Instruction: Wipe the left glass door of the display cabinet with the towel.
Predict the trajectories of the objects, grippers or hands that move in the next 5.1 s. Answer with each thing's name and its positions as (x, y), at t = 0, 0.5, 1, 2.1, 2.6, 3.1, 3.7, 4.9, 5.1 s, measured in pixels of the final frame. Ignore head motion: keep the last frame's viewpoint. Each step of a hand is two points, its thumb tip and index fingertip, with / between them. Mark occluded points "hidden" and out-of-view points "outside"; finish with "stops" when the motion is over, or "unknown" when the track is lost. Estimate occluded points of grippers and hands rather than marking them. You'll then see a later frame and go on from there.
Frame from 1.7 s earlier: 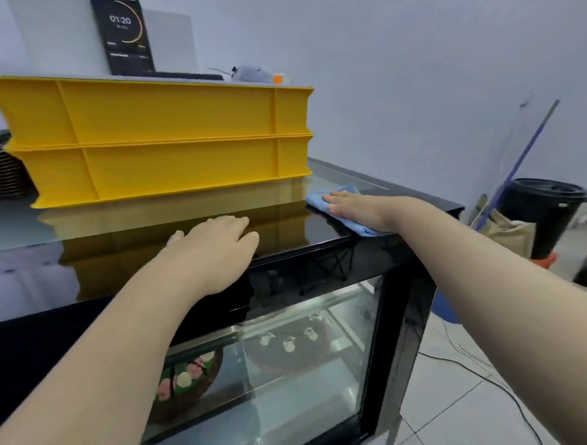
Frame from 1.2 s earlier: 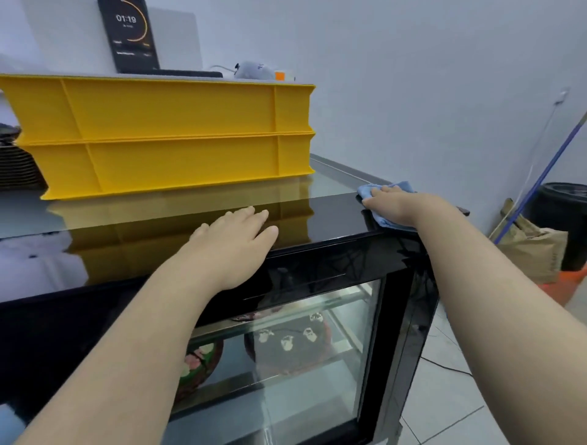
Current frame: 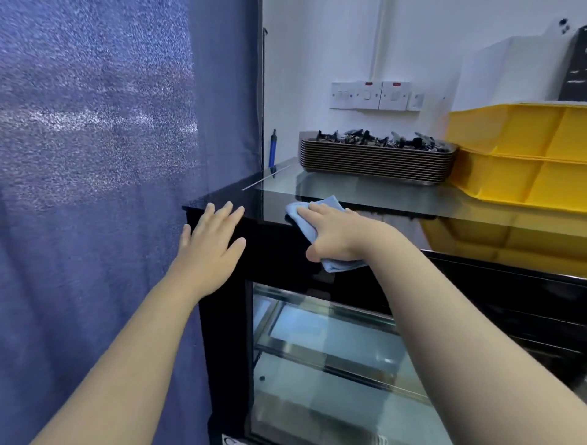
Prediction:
blue towel: (326, 231) (298, 285) (292, 326) (307, 329) (333, 325) (288, 354) (306, 385) (288, 411) (300, 410)
left hand: (239, 233)/(239, 202) (235, 273)/(232, 241) (240, 307)/(232, 281) (235, 318)/(226, 293) (236, 329)/(232, 301) (236, 345)/(228, 321) (235, 357)/(229, 334) (236, 387)/(229, 366) (236, 387)/(230, 366)
right hand: (307, 247)/(307, 228) (284, 329)/(284, 275) (273, 335)/(283, 304) (294, 330)/(301, 306) (309, 317)/(333, 298) (268, 346)/(278, 330) (294, 386)/(294, 366) (277, 416)/(277, 397) (279, 398)/(300, 387)

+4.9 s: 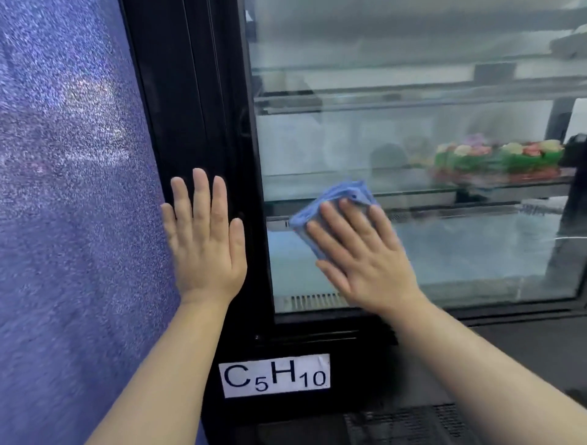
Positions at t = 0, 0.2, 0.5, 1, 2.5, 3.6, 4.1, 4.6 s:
blue towel: (338, 228) (366, 187) (370, 252) (443, 234) (417, 132) outside outside (556, 28)
left hand: (233, 216)/(212, 175) (233, 216)/(212, 175) (233, 215)/(211, 174) (242, 208)/(221, 166) (301, 47)/outside outside (404, 15)/outside (405, 18)/outside
right hand: (319, 253)/(311, 213) (324, 187)/(356, 145) (342, 272)/(344, 233) (407, 232)/(434, 191) (393, 161)/(390, 112) outside (449, 15)/outside (529, 37)/outside

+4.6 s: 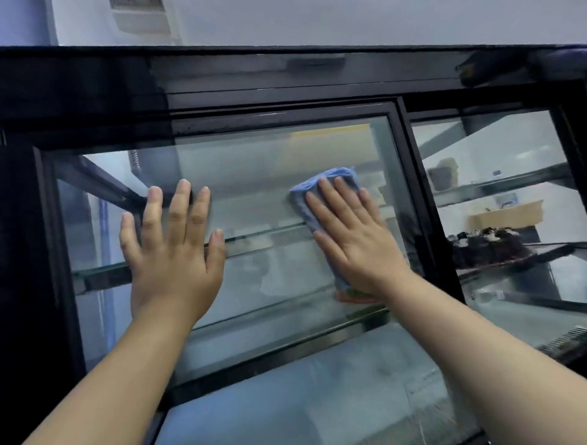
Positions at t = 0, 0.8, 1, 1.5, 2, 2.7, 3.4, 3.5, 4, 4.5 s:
blue towel: (332, 218) (324, 319) (353, 260) (329, 394) (373, 421) (432, 290) (424, 255) (405, 217) (344, 210) (334, 165)
left hand: (213, 232)/(198, 193) (208, 355)/(191, 305) (209, 353)/(192, 306) (238, 442)/(216, 392) (309, 402)/(288, 353) (311, 333)/(298, 295) (299, 268)/(290, 233) (288, 238)/(281, 203) (270, 200)/(260, 164) (270, 200)/(251, 162)
right hand: (315, 227)/(312, 191) (308, 346)/(299, 301) (319, 257)/(342, 222) (293, 421)/(304, 365) outside/(352, 393) (407, 285)/(431, 258) (399, 258)/(403, 221) (379, 214)/(400, 183) (322, 222)/(323, 181) (326, 182)/(315, 151)

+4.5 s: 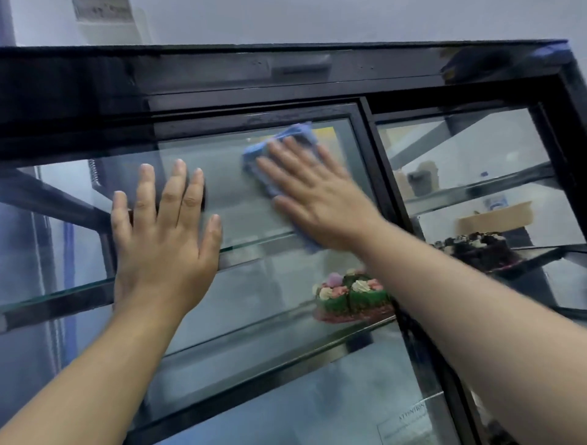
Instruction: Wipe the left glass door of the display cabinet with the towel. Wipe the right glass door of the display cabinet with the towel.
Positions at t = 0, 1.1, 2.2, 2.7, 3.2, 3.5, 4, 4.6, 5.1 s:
blue towel: (289, 174) (174, 203) (95, 428) (351, 300) (424, 397) outside outside outside outside
left hand: (210, 217)/(190, 174) (54, 238)/(41, 184) outside (199, 407)/(196, 342) (232, 425)/(222, 363) outside outside outside outside
right hand: (279, 194)/(267, 159) (133, 213)/(145, 162) outside/(60, 416) (323, 310)/(324, 262) (398, 396)/(429, 356) outside outside outside outside/(208, 431)

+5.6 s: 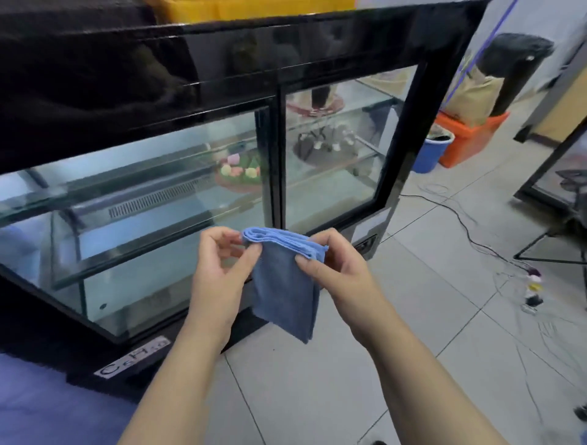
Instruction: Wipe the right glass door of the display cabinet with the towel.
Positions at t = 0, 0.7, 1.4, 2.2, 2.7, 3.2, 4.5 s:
blue towel: (286, 280) (437, 214) (341, 150) (332, 205) (322, 214) (317, 225) (317, 172)
left hand: (258, 245)/(245, 238) (425, 190)/(430, 183) (324, 147)/(327, 138) (334, 197)/(325, 189) (306, 213)/(301, 208) (297, 220)/(296, 217) (312, 167)/(308, 167)
right hand: (299, 260)/(303, 261) (456, 185)/(452, 172) (346, 141)/(350, 137) (338, 183)/(343, 186) (343, 207)/(345, 205) (330, 216)/(332, 200) (323, 161)/(322, 147)

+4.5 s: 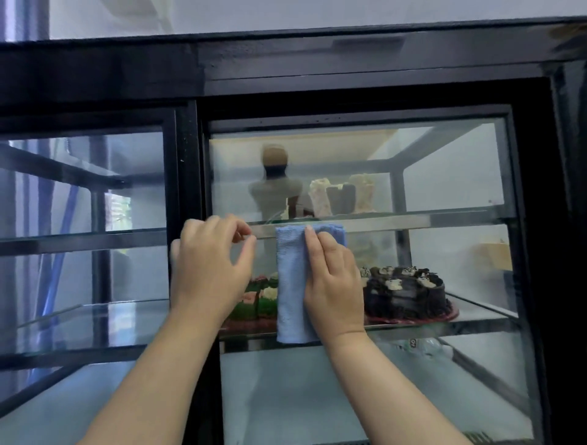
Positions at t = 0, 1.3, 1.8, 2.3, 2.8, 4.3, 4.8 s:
blue towel: (307, 283) (259, 211) (274, 281) (303, 225) (285, 282) (368, 228) (324, 269)
left hand: (250, 233)/(248, 235) (186, 229)/(173, 189) (194, 300)/(178, 260) (192, 311)/(178, 268) (198, 358)/(185, 317) (251, 272)/(242, 234) (253, 269)/(242, 234)
right hand: (318, 262)/(312, 234) (228, 232)/(221, 195) (261, 305)/(238, 275) (273, 230)/(266, 194) (257, 288)/(257, 250) (334, 220)/(346, 184) (295, 289)/(291, 248)

